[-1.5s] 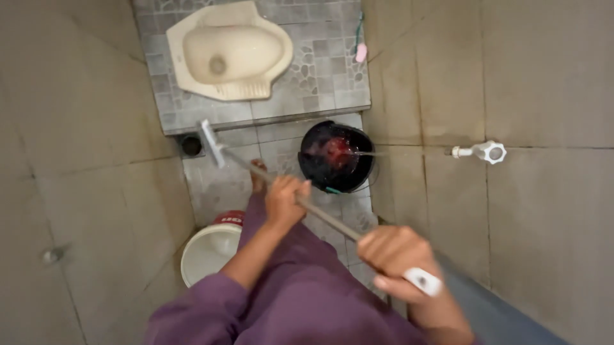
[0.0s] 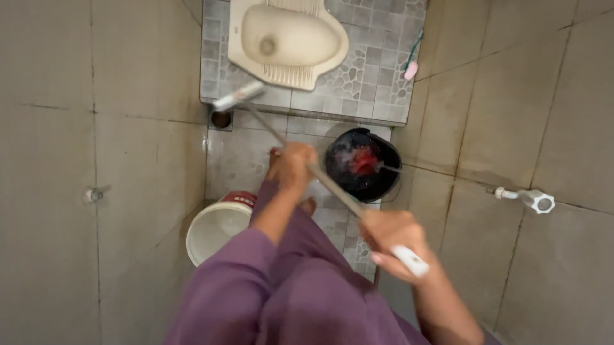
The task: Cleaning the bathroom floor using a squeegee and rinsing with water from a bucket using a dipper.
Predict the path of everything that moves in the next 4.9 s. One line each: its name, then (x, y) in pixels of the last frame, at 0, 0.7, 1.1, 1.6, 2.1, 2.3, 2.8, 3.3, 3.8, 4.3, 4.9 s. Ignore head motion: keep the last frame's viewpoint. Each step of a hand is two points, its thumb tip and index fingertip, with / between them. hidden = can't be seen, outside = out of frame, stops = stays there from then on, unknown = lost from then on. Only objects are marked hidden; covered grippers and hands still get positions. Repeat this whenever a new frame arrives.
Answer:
long-handled floor squeegee: (323, 178) (393, 213) (402, 189) (453, 108) (472, 86) (473, 83) (377, 80) stops
red plastic water dipper: (363, 160) (363, 160) (363, 160) (363, 160) (363, 160) (363, 160) (363, 160) (363, 160) (361, 162) (354, 157) (390, 142)
left hand: (312, 156)/(311, 155) (402, 184)/(398, 185) (427, 171)/(424, 169) (489, 87)/(495, 77) (518, 56)/(525, 40) (518, 65)/(527, 27) (373, 120)/(368, 113) (335, 162)/(334, 157) (338, 158)/(336, 154) (332, 164)/(328, 161) (359, 139)/(362, 145)
right hand: (373, 256)/(393, 258) (497, 294)/(502, 308) (547, 256)/(527, 268) outside outside outside (381, 171)/(382, 173) (341, 165)/(340, 168) (354, 174)/(355, 180) (350, 165)/(350, 165) (381, 166)/(382, 163)

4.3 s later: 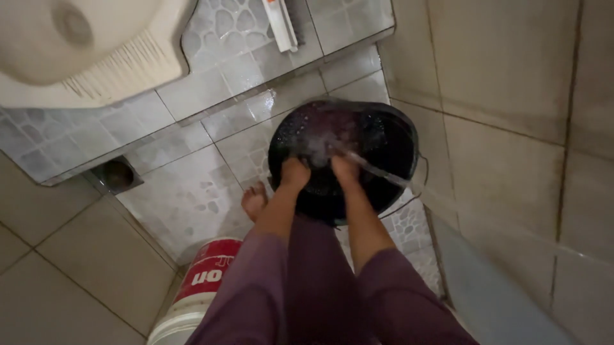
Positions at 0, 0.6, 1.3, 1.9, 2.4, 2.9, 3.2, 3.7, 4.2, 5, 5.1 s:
red plastic water dipper: (334, 129) (371, 137) (368, 136) (315, 147) (306, 169) outside outside (252, 179) (344, 147) (303, 198) (278, 184)
left hand: (306, 158)/(300, 154) (314, 132)/(327, 132) (313, 133)/(313, 131) (282, 176)/(281, 167) (254, 144)/(255, 145) outside (138, 28)/(154, 23) (245, 157)/(247, 151) (287, 183)/(288, 178) (258, 184)/(260, 181) (249, 166)/(253, 166)
right hand: (333, 148)/(334, 144) (371, 198)/(370, 188) (364, 202)/(372, 193) (318, 166)/(320, 157) (329, 212)/(322, 216) outside outside/(219, 6) (304, 231)/(307, 226) (355, 182)/(354, 164) (336, 237)/(335, 237) (319, 238)/(315, 235)

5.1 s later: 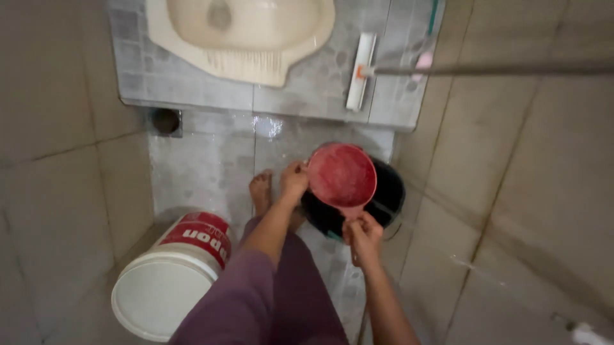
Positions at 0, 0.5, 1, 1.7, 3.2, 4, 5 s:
red plastic water dipper: (342, 176) (383, 16) outside (359, 168) (308, 129) (354, 207) (320, 182)
left hand: (306, 162)/(305, 163) (321, 38)/(323, 45) outside (283, 153)/(284, 151) (257, 135)/(261, 139) (314, 206)/(317, 207) (552, 192)/(556, 177)
right hand: (351, 216)/(346, 216) (358, 41)/(357, 46) outside (347, 207)/(354, 199) (298, 188)/(305, 174) (353, 245)/(363, 233) outside

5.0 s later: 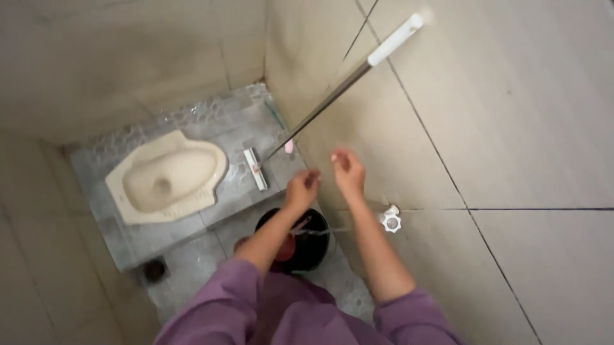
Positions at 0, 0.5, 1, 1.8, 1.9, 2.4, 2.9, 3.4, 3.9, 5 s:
long-handled floor squeegee: (323, 105) (321, 115) (311, 211) (278, 329) (262, 329) (309, 321) (275, 322) (249, 344) outside outside
left hand: (318, 178)/(317, 172) (321, 125)/(317, 109) (304, 204)/(301, 196) (279, 309)/(276, 313) (265, 310)/(261, 310) (306, 304)/(305, 304) (272, 304)/(271, 305) (243, 323)/(242, 329) (228, 339)/(229, 342) (230, 334)/(231, 338)
right hand: (334, 155)/(336, 150) (334, 98)/(339, 94) (339, 222)/(347, 216) outside outside outside outside outside outside outside

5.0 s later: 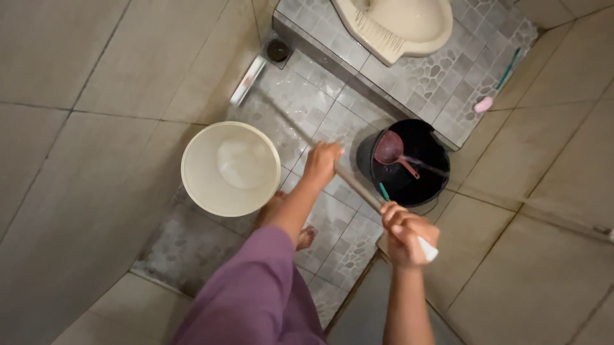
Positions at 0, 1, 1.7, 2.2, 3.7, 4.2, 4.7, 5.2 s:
long-handled floor squeegee: (340, 172) (372, 214) (373, 229) (399, 281) outside outside outside outside
left hand: (340, 151)/(337, 154) (370, 201)/(366, 199) (365, 215)/(360, 211) (386, 271)/(383, 266) (324, 339)/(325, 337) (304, 331)/(303, 326) outside outside
right hand: (400, 234)/(403, 241) (423, 296)/(417, 297) (411, 308)/(408, 299) outside outside outside outside outside

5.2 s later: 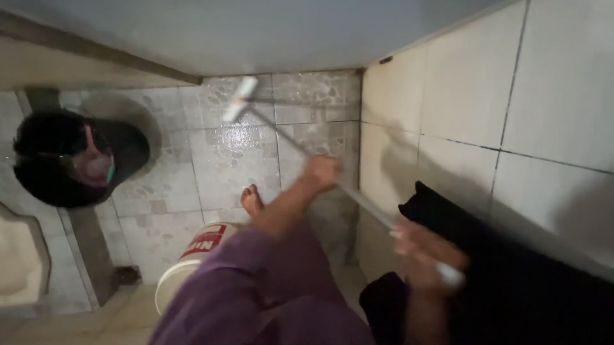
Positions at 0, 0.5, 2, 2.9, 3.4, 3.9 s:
long-handled floor squeegee: (341, 185) (351, 189) (220, 329) (216, 315) (232, 328) (260, 294)
left hand: (336, 177)/(338, 171) (338, 190)/(343, 179) (224, 319)/(225, 312) (219, 296)/(222, 292) (235, 301)/(237, 302) (267, 267)/(267, 261)
right hand: (418, 247)/(409, 246) (414, 260)/(416, 270) outside outside outside outside

